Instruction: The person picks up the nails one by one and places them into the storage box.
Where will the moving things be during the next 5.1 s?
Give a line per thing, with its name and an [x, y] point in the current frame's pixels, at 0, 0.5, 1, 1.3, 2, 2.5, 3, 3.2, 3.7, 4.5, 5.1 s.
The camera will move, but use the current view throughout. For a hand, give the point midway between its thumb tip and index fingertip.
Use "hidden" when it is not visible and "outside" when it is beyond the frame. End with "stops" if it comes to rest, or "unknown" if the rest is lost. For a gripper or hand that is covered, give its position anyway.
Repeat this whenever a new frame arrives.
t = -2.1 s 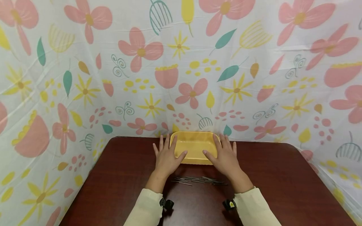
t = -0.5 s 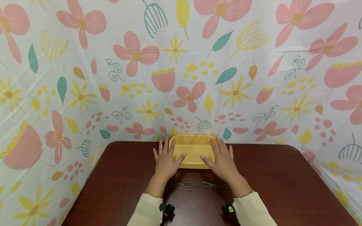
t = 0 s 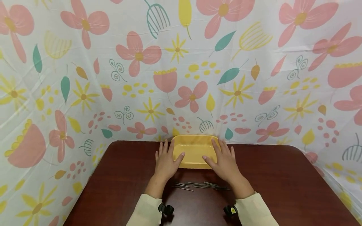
left hand: [184, 146] [181, 147] [178, 151] [178, 152] [178, 154] [179, 155] [178, 153] stops
right hand: [214, 148] [214, 150] [215, 156] [215, 159] [211, 168] [212, 175] [212, 175] [212, 176] [212, 182] [214, 184] [214, 185]

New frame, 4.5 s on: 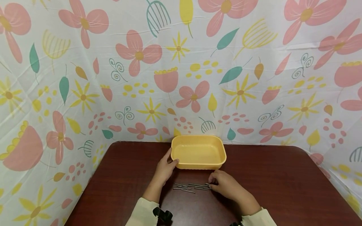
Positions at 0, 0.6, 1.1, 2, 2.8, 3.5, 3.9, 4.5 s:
thin metal nail: hidden hidden hidden hidden hidden [211, 179] [208, 173] [207, 164]
right hand: [216, 186] [216, 187] [216, 187] [217, 186] [217, 184] [216, 180] [214, 175] [213, 166]

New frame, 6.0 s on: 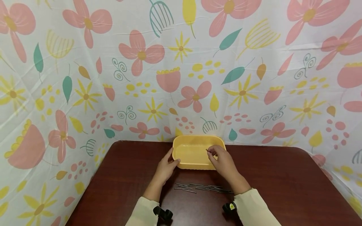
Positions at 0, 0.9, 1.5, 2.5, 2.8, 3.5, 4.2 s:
right hand: [213, 153] [214, 150] [214, 149] [214, 157] [213, 164] [211, 174] [210, 182]

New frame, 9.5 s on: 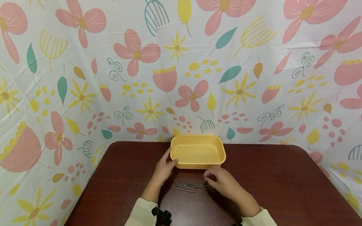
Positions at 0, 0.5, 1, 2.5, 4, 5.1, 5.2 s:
thin metal nail: [207, 178] [207, 176] [207, 173] [208, 152] [202, 162] stops
right hand: [211, 179] [211, 177] [211, 174] [216, 155] [214, 146] [216, 155] [216, 156]

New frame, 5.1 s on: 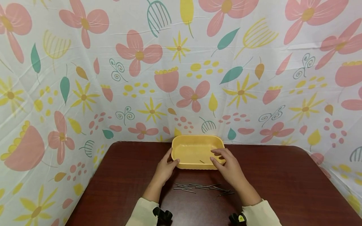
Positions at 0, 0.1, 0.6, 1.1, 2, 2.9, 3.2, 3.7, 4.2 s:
right hand: [217, 155] [217, 156] [218, 164] [218, 170] [224, 180] [226, 184] stops

